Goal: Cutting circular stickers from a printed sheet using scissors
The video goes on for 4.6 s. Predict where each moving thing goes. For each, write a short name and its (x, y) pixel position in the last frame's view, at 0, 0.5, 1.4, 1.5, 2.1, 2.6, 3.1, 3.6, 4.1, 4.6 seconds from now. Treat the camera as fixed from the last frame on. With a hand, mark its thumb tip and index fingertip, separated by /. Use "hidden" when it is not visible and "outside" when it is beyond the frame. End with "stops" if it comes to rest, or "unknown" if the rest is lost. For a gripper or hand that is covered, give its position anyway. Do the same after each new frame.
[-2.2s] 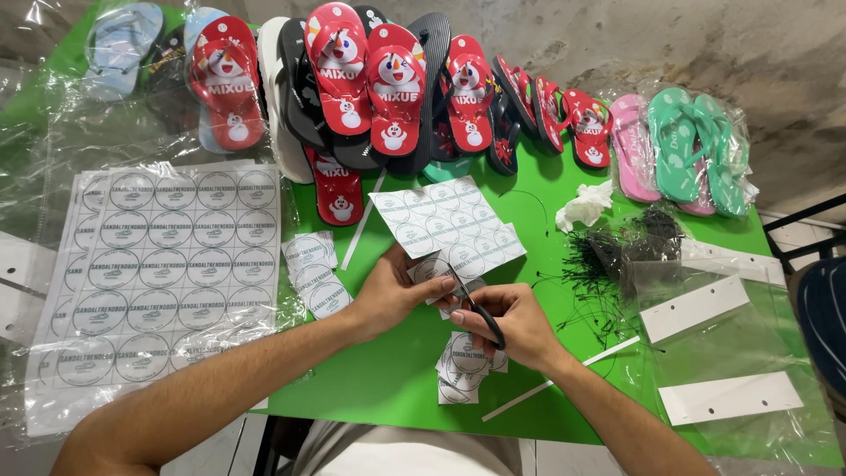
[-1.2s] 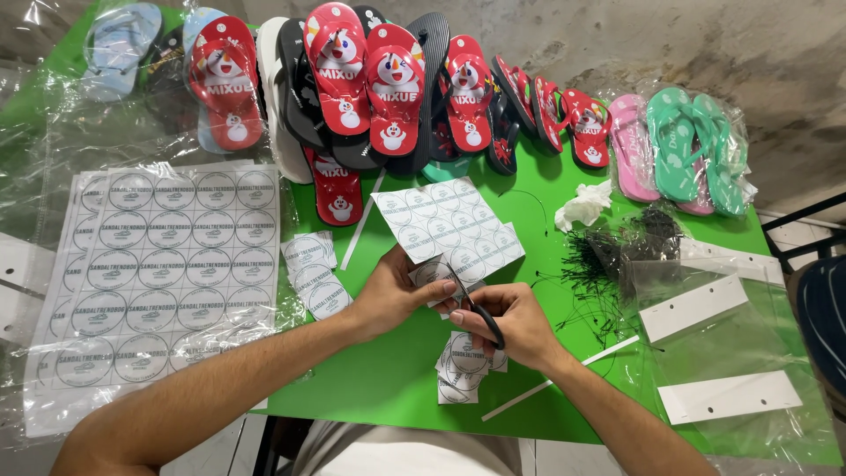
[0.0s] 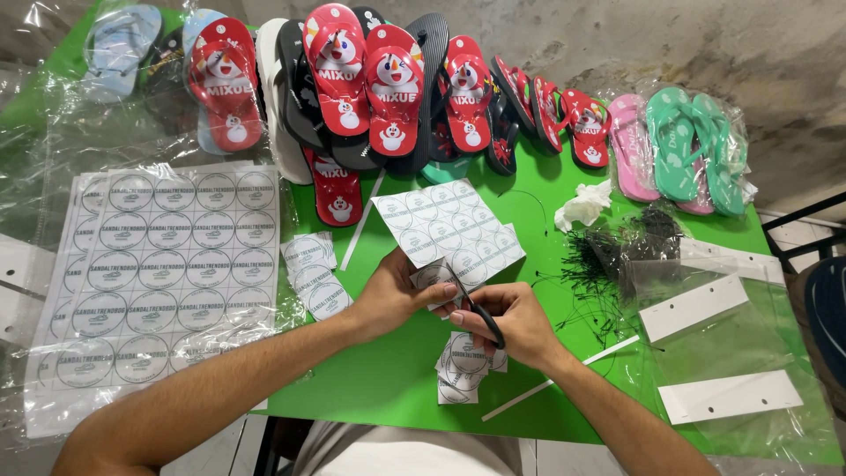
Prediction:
black-handled scissors: (473, 305) (473, 305) (473, 305) (473, 305) (474, 305) (473, 305) (474, 304) (475, 303) (491, 289) (491, 289)
partly cut sticker sheet: (449, 231) (451, 231) (451, 229) (451, 229) (451, 229) (449, 226) (452, 226) (471, 224) stops
cut-out square sticker: hidden hidden hidden hidden hidden hidden (438, 284) (429, 320) stops
left hand: (454, 286)/(442, 264) (455, 288)/(443, 264) (457, 286)/(443, 261) (457, 285)/(443, 260) (460, 285)/(447, 254) (458, 291)/(447, 262) (460, 294)/(451, 257) (457, 295)/(453, 267) (431, 277)/(436, 251) (432, 271)/(418, 226)
right hand: (451, 319)/(460, 321) (451, 319)/(460, 321) (451, 319)/(460, 320) (452, 318)/(459, 319) (451, 318)/(459, 318) (450, 319)/(456, 317) (453, 316)/(459, 315) (453, 318)/(459, 311) (466, 296)/(472, 289) (466, 297)/(472, 289)

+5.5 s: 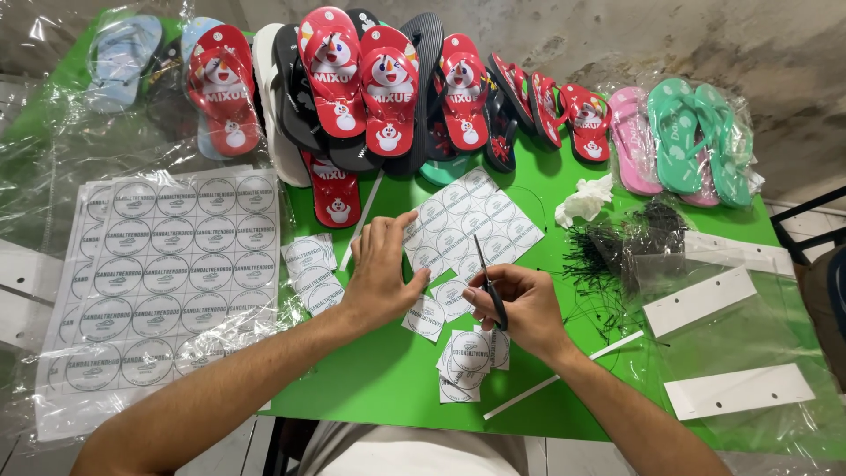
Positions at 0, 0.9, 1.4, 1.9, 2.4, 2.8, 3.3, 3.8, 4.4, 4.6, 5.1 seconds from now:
black-handled scissors: (489, 286) (498, 280) (514, 274) (507, 280) (486, 296) (483, 306) (481, 305) (485, 320) (479, 315) (480, 300) (484, 294)
partly cut sticker sheet: (469, 227) (487, 201) (450, 245) (442, 234) (417, 213) (422, 212) (419, 209) (419, 210) (414, 219) (419, 210) (422, 215)
left hand: (423, 274)/(414, 214) (431, 267)/(435, 242) (452, 302)/(456, 277) (442, 273)/(447, 255) (420, 256)/(423, 236) (426, 263)/(432, 242) (426, 260)/(430, 236) (428, 274)/(432, 244) (418, 282)/(426, 284) (425, 271)/(434, 250) (431, 265)/(435, 241)
right hand: (465, 294)/(471, 286) (467, 286)/(479, 270) (479, 276)/(496, 258) (473, 288)/(486, 265) (460, 308)/(466, 293) (463, 315)/(460, 298) (463, 317)/(459, 300) (454, 322)/(456, 305) (456, 328)/(458, 306) (457, 311)/(458, 289) (464, 307)/(467, 292)

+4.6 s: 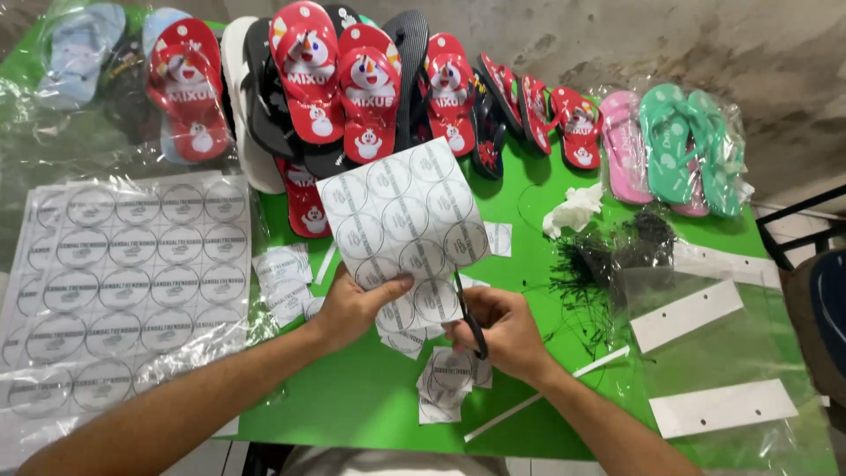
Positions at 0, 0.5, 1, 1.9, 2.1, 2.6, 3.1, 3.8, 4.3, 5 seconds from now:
left hand: (412, 289)/(420, 267) (417, 284)/(421, 258) (399, 261)/(398, 243) (410, 278)/(410, 253) (408, 269)/(408, 244) stops

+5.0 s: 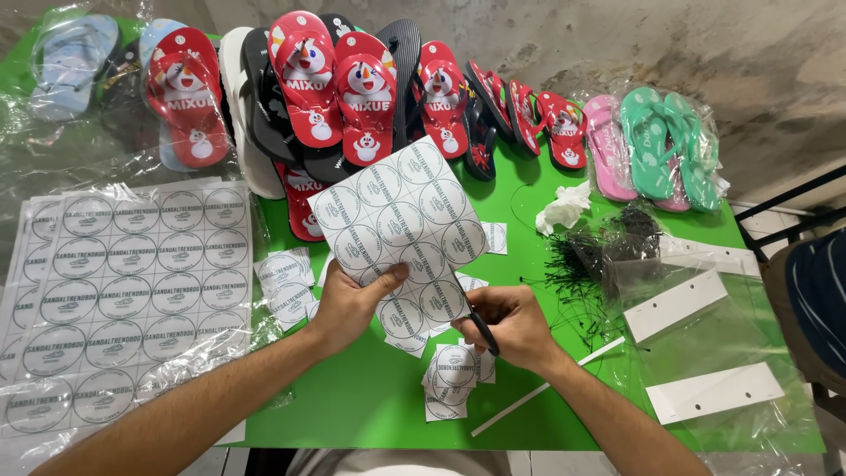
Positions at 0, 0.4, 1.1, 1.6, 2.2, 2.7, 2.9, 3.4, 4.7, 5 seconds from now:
partly cut sticker sheet: (399, 229) (398, 227) (402, 231) (401, 229) (403, 234) (405, 238) (406, 238) (407, 242) (409, 249) (410, 248)
left hand: (409, 270)/(408, 243) (411, 269)/(411, 242) (410, 277)/(412, 250) (411, 277)/(412, 248) (413, 277)/(416, 254) (414, 281)/(416, 261) (414, 282)/(416, 263) (414, 284)/(419, 266) stops

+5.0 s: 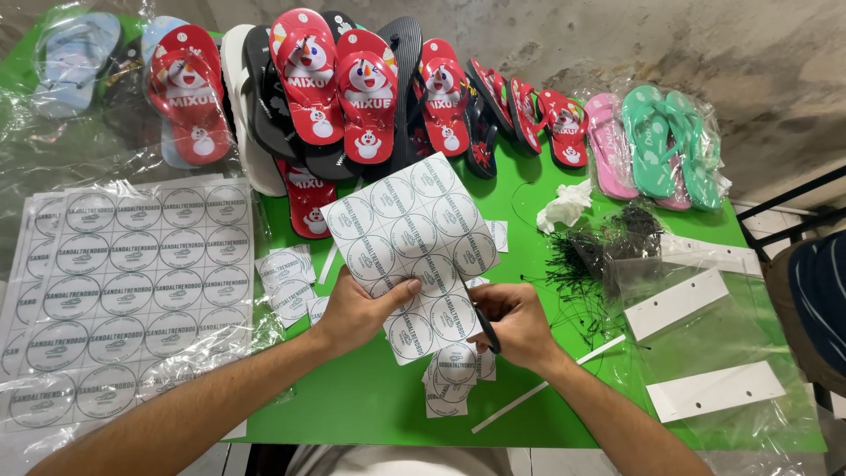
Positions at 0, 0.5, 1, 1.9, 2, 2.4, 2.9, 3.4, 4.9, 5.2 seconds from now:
right hand: (462, 338)/(459, 305) (461, 333)/(458, 309) (459, 328)/(456, 307) (468, 325)/(459, 306) (468, 324)/(458, 307) (460, 322)/(457, 306) (456, 320)/(455, 307) stops

